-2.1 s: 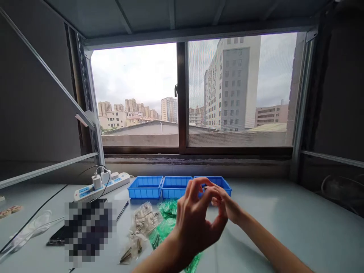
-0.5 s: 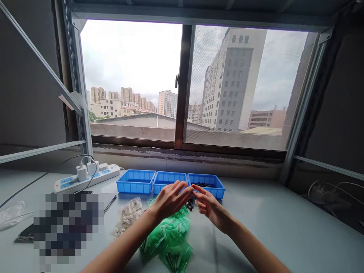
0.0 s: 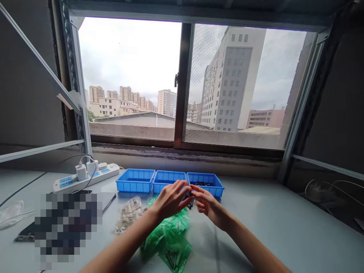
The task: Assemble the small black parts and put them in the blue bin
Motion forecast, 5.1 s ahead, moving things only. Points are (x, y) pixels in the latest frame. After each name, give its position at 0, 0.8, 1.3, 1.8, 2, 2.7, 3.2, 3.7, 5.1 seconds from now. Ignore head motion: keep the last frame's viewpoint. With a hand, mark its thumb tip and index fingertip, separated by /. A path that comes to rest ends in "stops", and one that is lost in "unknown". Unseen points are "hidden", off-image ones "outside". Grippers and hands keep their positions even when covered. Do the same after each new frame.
right hand: (192, 194)/(188, 188) (198, 183)/(195, 188) (191, 191)/(189, 187) stops

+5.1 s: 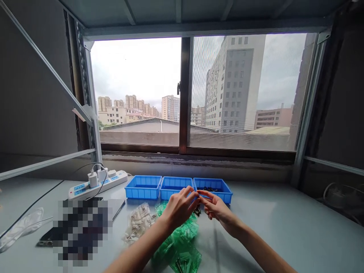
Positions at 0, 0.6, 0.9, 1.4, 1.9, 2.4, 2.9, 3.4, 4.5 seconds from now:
small black screw assembly: (199, 195) (199, 193) (199, 194) (199, 196) (201, 194) (218, 188) hidden hidden hidden
left hand: (198, 199)/(196, 198) (197, 199)/(198, 196) (199, 200)/(197, 197) (197, 198)/(197, 198) (200, 198)/(196, 193) (193, 196)/(192, 199) (193, 195)/(191, 199) (198, 203)/(193, 206) (197, 212)/(193, 215)
right hand: (198, 197)/(194, 193) (199, 196)/(197, 192) (199, 197)/(197, 191) (199, 201)/(196, 193) (202, 194)/(199, 193) (215, 185)/(216, 185) (216, 187)/(215, 186) (203, 209)/(205, 210) (201, 216)/(200, 218)

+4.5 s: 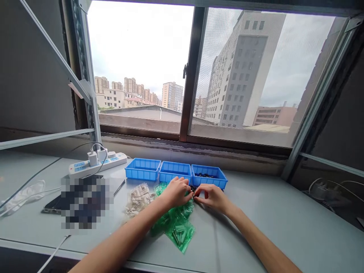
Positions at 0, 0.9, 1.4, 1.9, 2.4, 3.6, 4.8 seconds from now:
small black screw assembly: (193, 196) (196, 185) (196, 181) (196, 180) (196, 178) (195, 177) (200, 177)
left hand: (192, 194)/(188, 197) (194, 194)/(192, 190) (195, 187)/(194, 183) (191, 183)/(195, 182) (193, 182)/(196, 180) (191, 183)/(193, 183) (190, 184)/(189, 181)
right hand: (195, 198)/(194, 199) (196, 187)/(195, 182) (195, 182)/(194, 180) (195, 182)/(194, 180) (196, 181)/(194, 178) (195, 182)/(195, 176) (199, 179)/(199, 174)

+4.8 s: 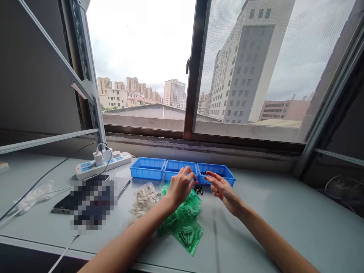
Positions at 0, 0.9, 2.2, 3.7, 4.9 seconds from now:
left hand: (196, 182)/(194, 180) (196, 169)/(194, 183) (204, 180)/(203, 189) (201, 179)/(203, 177) (201, 187)/(198, 187)
right hand: (205, 178)/(205, 173) (211, 171)/(209, 176) (208, 175)/(206, 175) (204, 181)/(200, 176) (204, 190)/(202, 187)

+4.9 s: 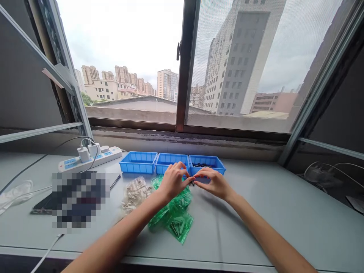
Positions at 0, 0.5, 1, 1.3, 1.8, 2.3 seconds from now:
small black screw assembly: hidden hidden (190, 183) (190, 178) (190, 176) (193, 171)
left hand: (191, 179)/(188, 179) (192, 186)/(188, 187) (190, 184)/(186, 187) (191, 184)/(189, 184) (192, 180)/(188, 180) (194, 172)/(191, 172)
right hand: (195, 182)/(193, 179) (192, 186)/(190, 186) (193, 185)/(189, 184) (191, 179)/(188, 182) (191, 173)/(190, 178) (194, 171)/(192, 168)

